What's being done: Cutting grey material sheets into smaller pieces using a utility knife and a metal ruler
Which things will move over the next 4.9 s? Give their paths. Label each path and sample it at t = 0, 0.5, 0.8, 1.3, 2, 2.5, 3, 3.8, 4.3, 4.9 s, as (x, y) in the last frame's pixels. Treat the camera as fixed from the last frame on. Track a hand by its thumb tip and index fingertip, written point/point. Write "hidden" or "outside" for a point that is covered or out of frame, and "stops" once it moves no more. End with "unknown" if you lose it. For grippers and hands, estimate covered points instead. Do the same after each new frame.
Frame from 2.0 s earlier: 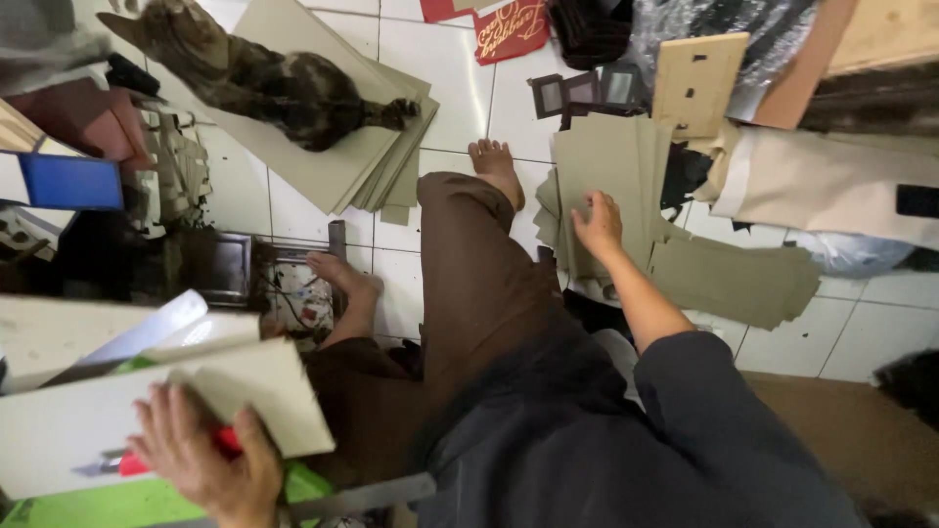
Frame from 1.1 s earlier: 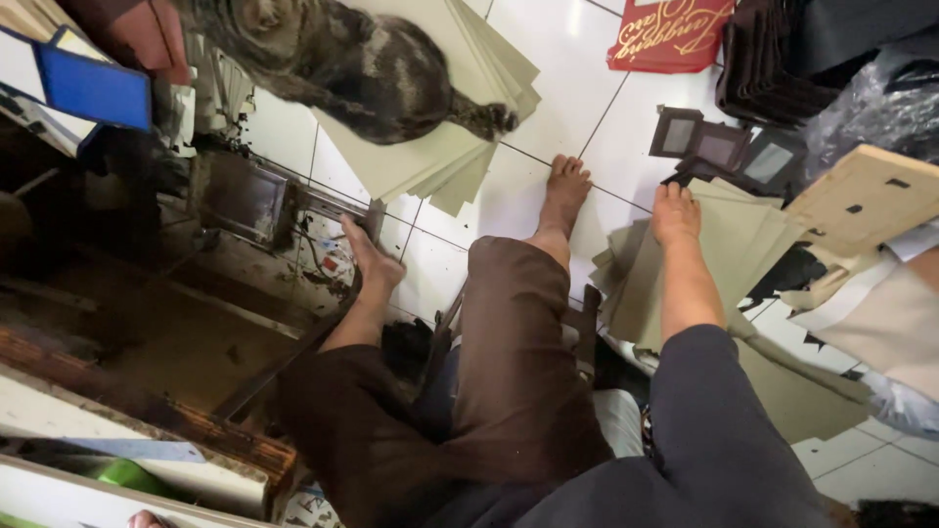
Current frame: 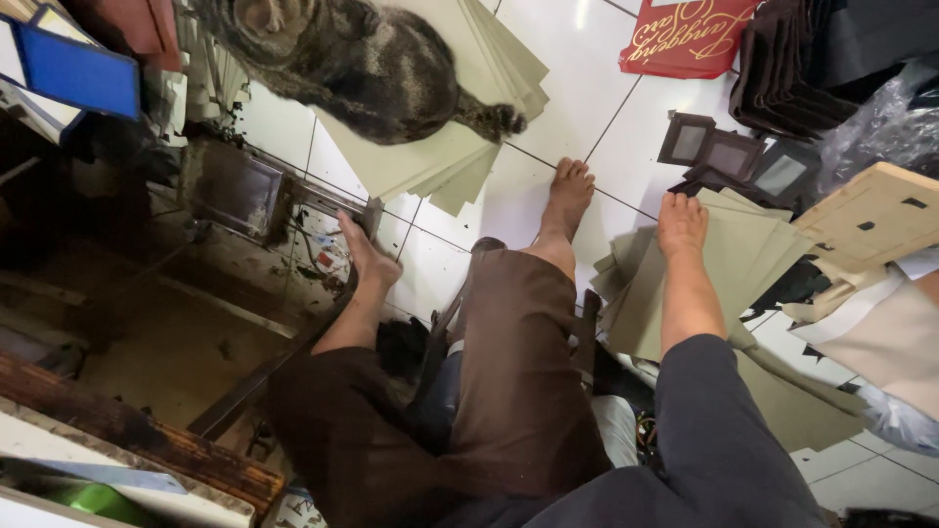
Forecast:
rectangular grey sheet: (726, 267) (710, 275) (706, 274) (717, 337) outside outside outside outside outside outside
stack of narrow grey sheets: (93, 510) (93, 510) (93, 510) (93, 510) (93, 510) (93, 510) (118, 479) (97, 304) (65, 307) (64, 326)
red utility knife: outside outside outside outside outside outside (81, 496) outside outside outside
left hand: (338, 211)/(339, 221) (334, 215)/(337, 227) (273, 344)/(261, 324) outside outside outside outside outside outside outside
right hand: (669, 212)/(668, 202) (645, 243)/(640, 237) (652, 241)/(651, 243) (779, 305)/(777, 281) outside outside/(92, 523) (104, 520)/(92, 448) (13, 300)/(56, 265) outside/(21, 271) outside

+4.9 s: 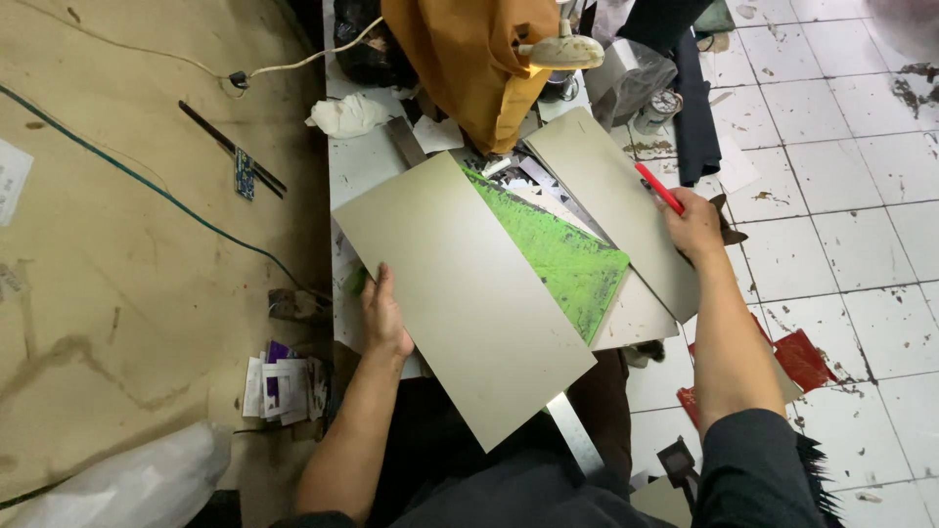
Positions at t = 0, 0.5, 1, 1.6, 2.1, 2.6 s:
rectangular grey sheet: (462, 293) (463, 295) (469, 296) (468, 306) (439, 293) (459, 279)
red utility knife: (660, 191) (615, 202) (621, 215) stops
long metal ruler: (572, 431) (572, 431) (572, 431) (407, 141) (530, 241) (563, 244)
left hand: (381, 263)/(389, 265) (384, 262)/(394, 266) (386, 262)/(393, 260) (374, 273)/(387, 258) (344, 276)/(351, 273) (382, 269)/(374, 264)
right hand: (659, 202)/(660, 195) (619, 228)/(626, 210) (588, 272)/(605, 251) (557, 430)/(569, 394) (623, 397)/(628, 357) (642, 363)/(652, 332)

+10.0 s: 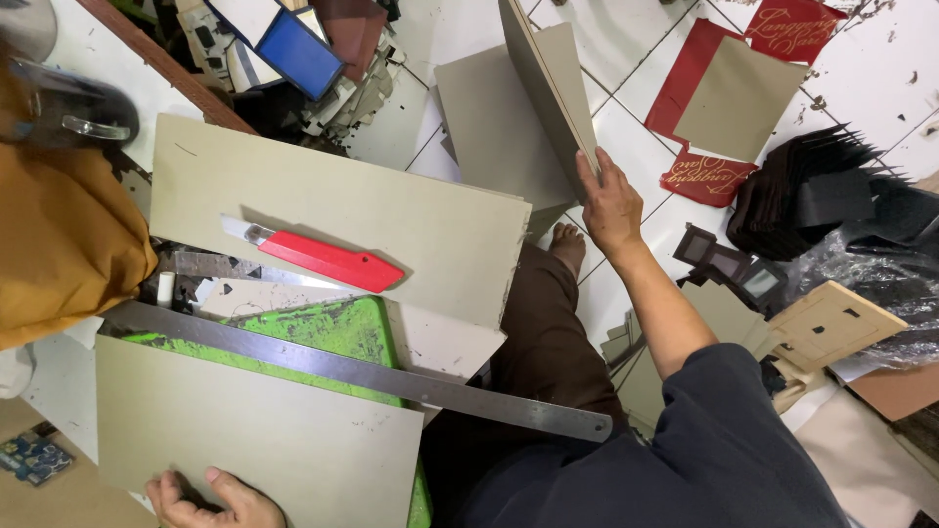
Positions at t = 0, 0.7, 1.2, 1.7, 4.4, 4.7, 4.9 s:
rectangular grey sheet: (257, 440) (255, 440) (254, 441) (255, 441) (252, 485) (262, 523) (266, 480)
large square grey sheets: (546, 85) (549, 84) (550, 84) (553, 87) (214, 361) outside outside
left hand: (208, 474)/(173, 474) (210, 470)/(174, 469) (210, 471)/(175, 469) (211, 470)/(174, 469) outside outside outside
right hand: (602, 195)/(581, 154) (605, 197)/(585, 153) (603, 186)/(586, 154) (587, 175)/(589, 152) (450, 443)/(429, 359) outside outside

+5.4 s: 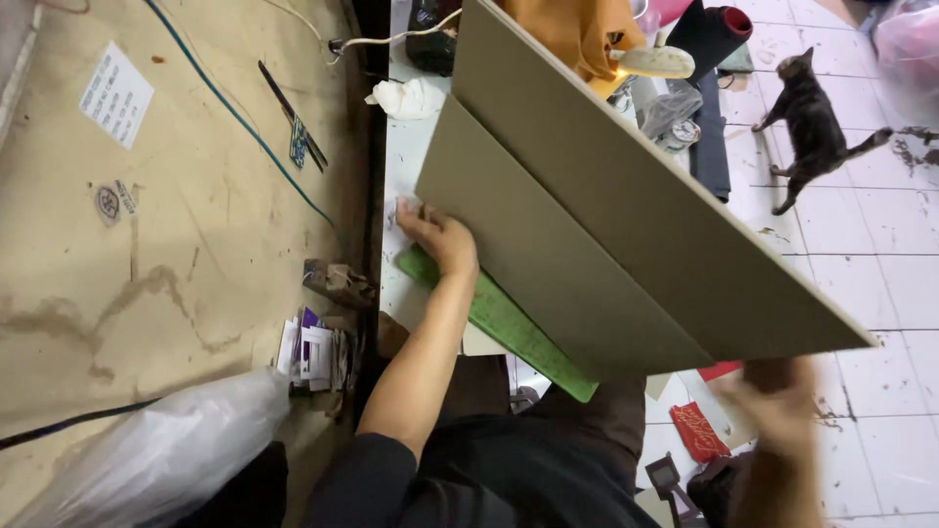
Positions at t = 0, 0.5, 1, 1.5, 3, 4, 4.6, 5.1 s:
rectangular grey sheet: (543, 257) (542, 276) (561, 277) (547, 280) (539, 302) hidden hidden hidden
long metal ruler: (708, 407) (708, 407) (708, 407) (708, 407) (708, 407) (708, 407) (708, 407) (673, 329)
large square grey sheets: (616, 205) (586, 250) (580, 226) (571, 236) (554, 276) (531, 294) (522, 280) (527, 267)
left hand: (426, 212)/(402, 202) (429, 174)/(425, 153) (440, 185)/(420, 151) (429, 202)/(417, 174) (414, 215)/(419, 198) (460, 182)/(451, 185) (462, 176)/(454, 180) (537, 243)/(519, 208)
right hand: (715, 373)/(750, 319) (653, 352)/(660, 351) (673, 346)/(714, 320) (677, 357)/(716, 330) (674, 380)/(680, 362) (557, 411)/(545, 425) (577, 406)/(565, 413) (664, 370)/(686, 337)

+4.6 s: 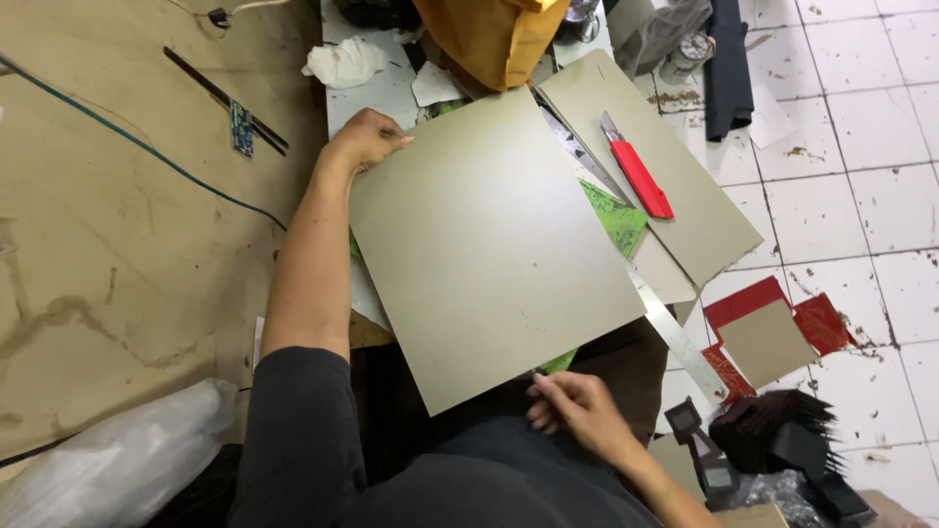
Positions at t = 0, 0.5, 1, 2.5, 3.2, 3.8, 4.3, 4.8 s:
long metal ruler: (653, 308) (645, 291) (673, 309) (520, 241) stops
large square grey sheets: (491, 246) (486, 236) (486, 236) (475, 235) (470, 236) (480, 245) stops
left hand: (411, 140)/(404, 145) (492, 209)/(469, 171) (491, 209)/(470, 172) (398, 323)/(378, 299) (381, 312)/(361, 294) (342, 194)/(326, 180) stops
right hand: (543, 381)/(533, 388) (642, 334)/(666, 296) (773, 450)/(795, 446) (619, 302)/(635, 275) (609, 287)/(625, 261) (546, 157)/(552, 134) stops

